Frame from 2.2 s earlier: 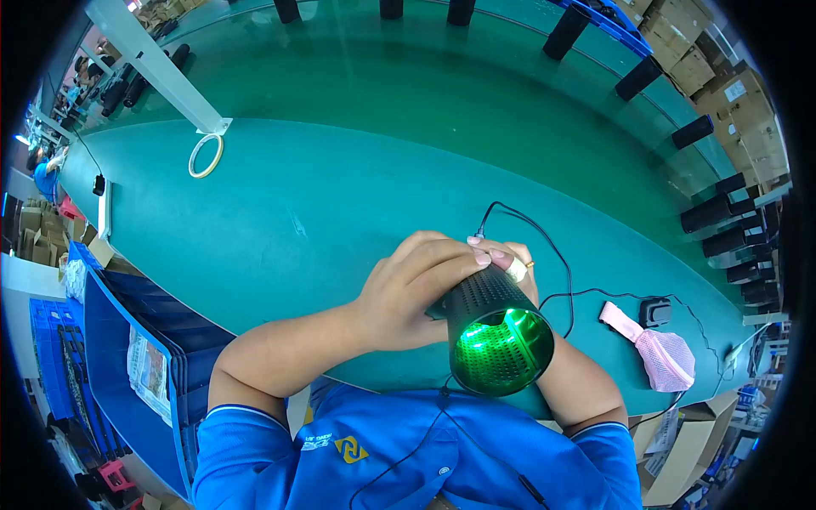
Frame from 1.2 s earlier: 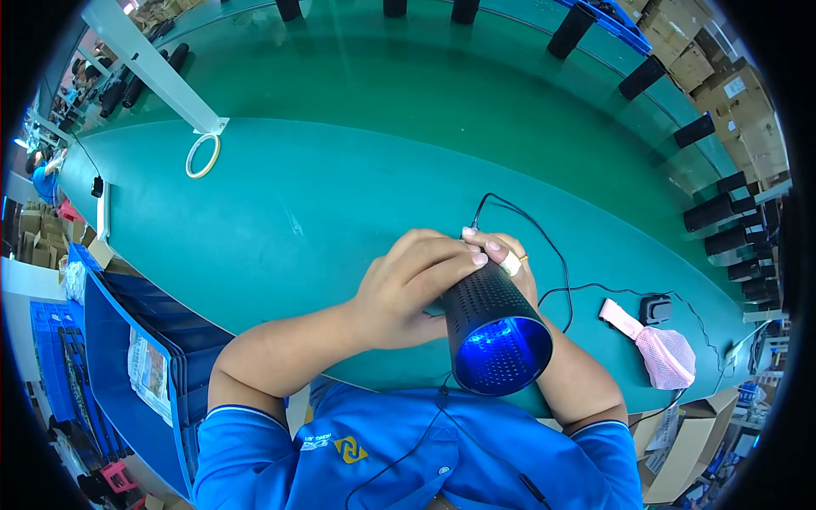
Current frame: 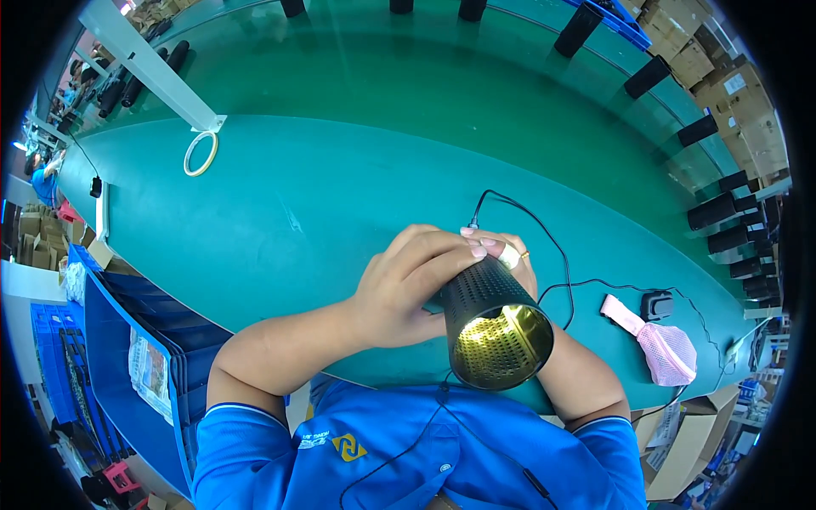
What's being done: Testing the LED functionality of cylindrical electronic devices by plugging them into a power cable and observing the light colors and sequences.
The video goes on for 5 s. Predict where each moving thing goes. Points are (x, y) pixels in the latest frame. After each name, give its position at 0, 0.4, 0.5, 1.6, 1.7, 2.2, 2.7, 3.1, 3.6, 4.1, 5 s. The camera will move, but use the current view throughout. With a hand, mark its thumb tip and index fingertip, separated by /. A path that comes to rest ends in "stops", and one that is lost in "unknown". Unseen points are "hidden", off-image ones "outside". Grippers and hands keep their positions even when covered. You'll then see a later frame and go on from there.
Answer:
black perforated cylindrical device: (492, 319) (493, 322) (494, 328) (421, 291) (401, 295) (441, 326) (480, 357) (477, 350) (483, 342) (368, 195) (318, 173)
black power cable: (537, 220) (537, 220) (537, 219) (511, 202) (522, 202) (529, 211) (528, 211) (519, 210) (520, 211) (530, 224) (520, 293)
left hand: (463, 298)/(480, 252) (465, 294)/(480, 257) (464, 294)/(480, 258) (440, 265)/(435, 217) (458, 284)/(448, 220) (450, 308)/(461, 251) (459, 324)/(474, 295) (449, 320)/(467, 283) (450, 322)/(467, 279) (406, 217)/(377, 171) (348, 195)/(332, 145)

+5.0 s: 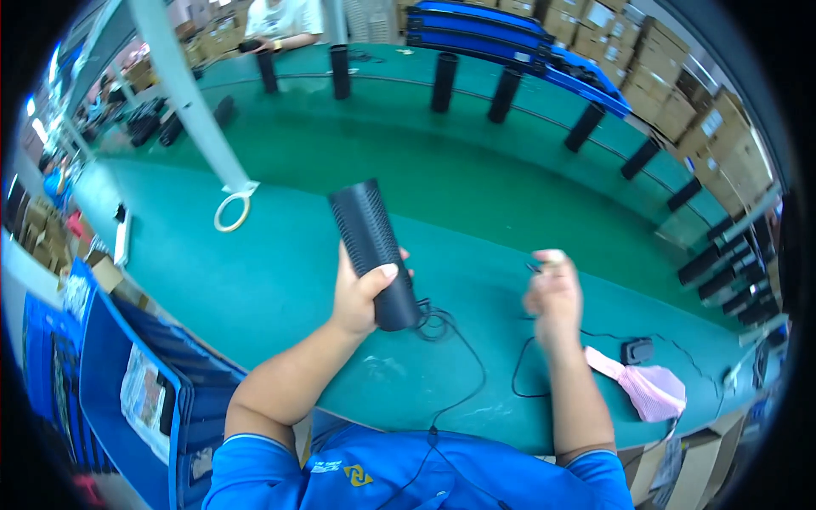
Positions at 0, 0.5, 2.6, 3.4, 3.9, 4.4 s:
black perforated cylindrical device: (375, 255) (433, 280) (500, 177) stops
black power cable: (523, 351) (555, 329) hidden hidden (517, 339) (431, 309)
left hand: (389, 272)/(375, 230) (414, 291)/(419, 262) (417, 228)/(407, 198) (412, 229)/(403, 208) (408, 217)/(405, 212) (188, 194)/(181, 198)
right hand: (534, 276)/(539, 256) (440, 335)/(446, 341) unknown

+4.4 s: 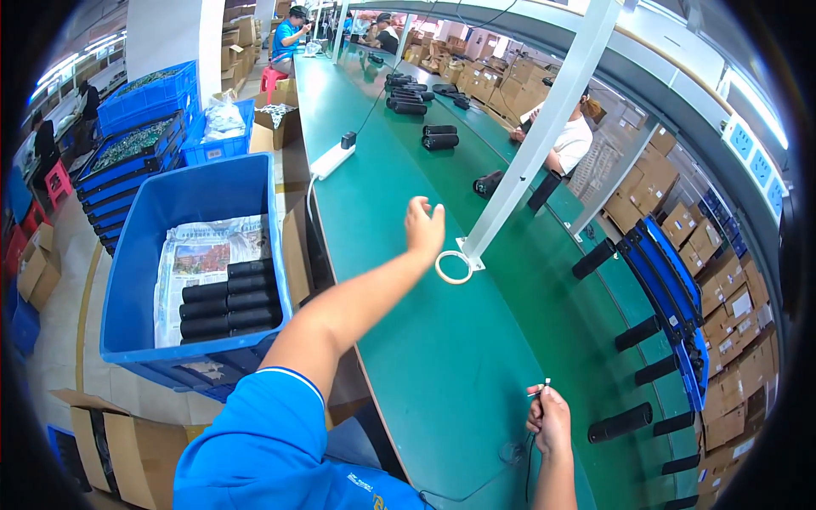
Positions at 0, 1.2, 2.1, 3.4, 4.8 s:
black perforated cylindrical device: (488, 185) (482, 187) (510, 226) (527, 463) (549, 444)
black power cable: (529, 465) (515, 443) outside outside outside
left hand: (440, 210)/(429, 202) (479, 198)/(476, 179) (481, 251)/(495, 256) (503, 506)/(547, 485) (525, 490)/(545, 461)
right hand: (546, 389)/(532, 390) (505, 394)/(494, 393) (588, 410)/(573, 413) outside (521, 503)/(536, 496)

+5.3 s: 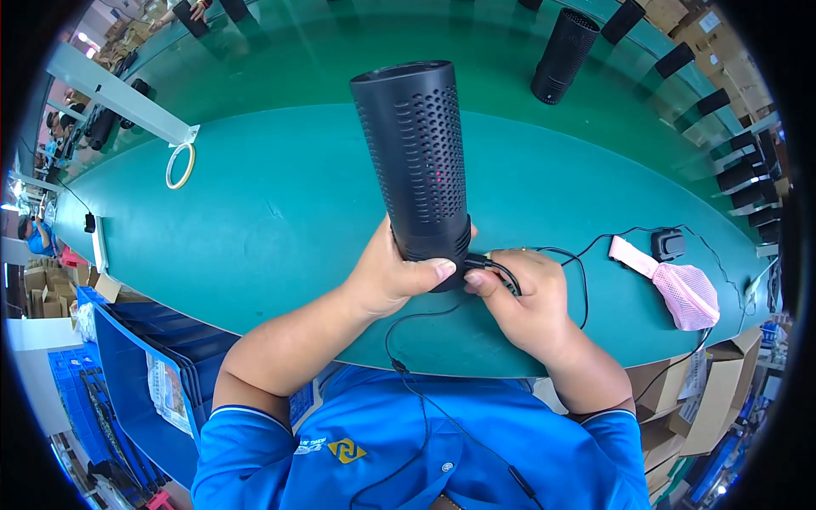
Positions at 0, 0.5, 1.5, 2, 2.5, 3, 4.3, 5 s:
black perforated cylindrical device: (417, 175) (408, 189) (494, 299) (499, 318) (500, 316) (501, 322) stops
black power cable: (574, 258) (580, 263) (549, 208) stops
left hand: (451, 270)/(452, 192) (410, 243)/(441, 164) (472, 286)/(486, 222) (472, 274)/(485, 242) unknown
right hand: (471, 277)/(480, 273) (493, 261)/(491, 249) (459, 276)/(479, 215) (457, 276)/(476, 223) (458, 276)/(475, 224) (462, 272)/(478, 224) (459, 275)/(477, 231) (460, 274)/(477, 223)

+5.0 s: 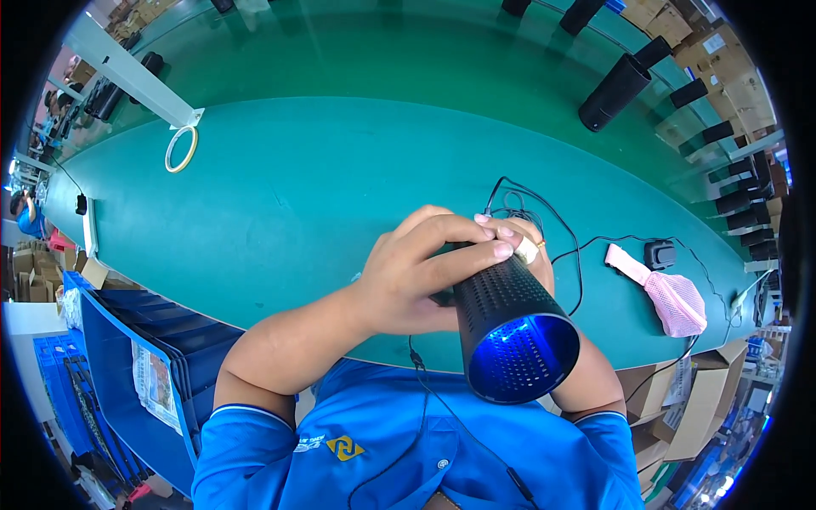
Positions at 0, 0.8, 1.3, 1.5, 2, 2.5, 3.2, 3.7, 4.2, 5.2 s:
black perforated cylindrical device: (510, 323) (514, 326) (444, 307) (435, 308) (512, 361) (526, 346) (531, 345) (398, 162) (428, 203) (325, 114)
black power cable: (556, 212) (555, 211) (536, 194) (546, 203) (553, 210) (546, 204) (546, 202) (545, 200) (593, 238) (558, 284)
left hand: (484, 285)/(502, 254) (482, 286)/(499, 256) (469, 274)/(468, 220) (468, 284)/(469, 223) (481, 323)/(510, 278) (483, 320)/(517, 281) (479, 315)/(515, 273) (431, 217)/(400, 138) (441, 279)/(438, 194) (358, 143)/(364, 102)
right hand: (468, 274)/(492, 226) (469, 273)/(494, 226) (491, 265)/(507, 215) (487, 278)/(490, 235) (494, 271)/(482, 267) (490, 273)/(481, 257) (477, 272)/(469, 263) (488, 327)/(470, 323) (480, 284)/(483, 268) (586, 226)/(573, 228)

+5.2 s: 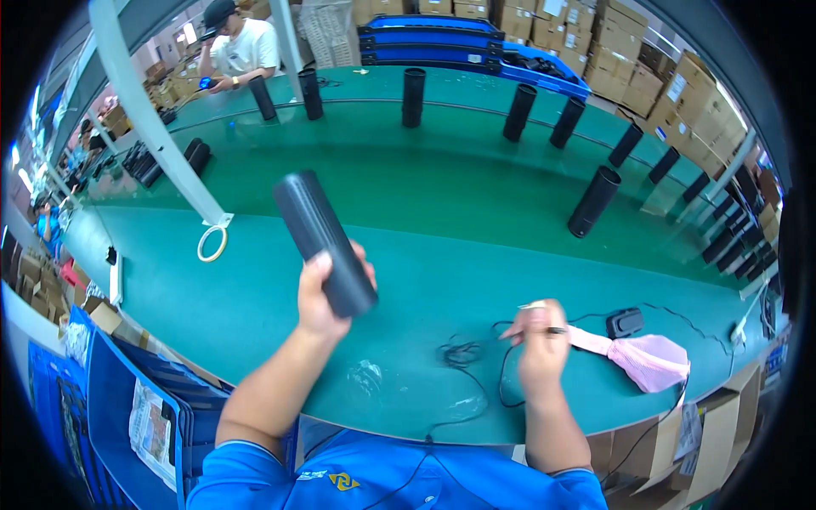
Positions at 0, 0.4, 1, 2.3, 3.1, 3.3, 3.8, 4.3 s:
black perforated cylindrical device: (325, 244) (406, 142) (447, 163) stops
black perforated cylindrical device: (194, 161) (194, 161) (194, 161) (127, 208) (334, 272) (329, 282) (341, 352) (335, 278)
black power cable: (505, 363) (492, 373) (493, 360) (462, 343) (492, 324) (487, 323) (488, 322) (485, 331)
left hand: (347, 265)/(354, 233) (430, 168)/(404, 148) (189, 187)/(162, 184) (149, 222)/(150, 206) (347, 316)/(365, 257) (354, 340)/(366, 269) (374, 373)/(379, 307) (352, 325)/(364, 266)
right hand: (524, 315)/(515, 318) (512, 322)/(499, 321) (512, 296)/(504, 300) (454, 294)/(449, 297) (418, 330)/(414, 343) (408, 341)/(409, 351) (406, 352)/(410, 358) (410, 338)/(407, 311)

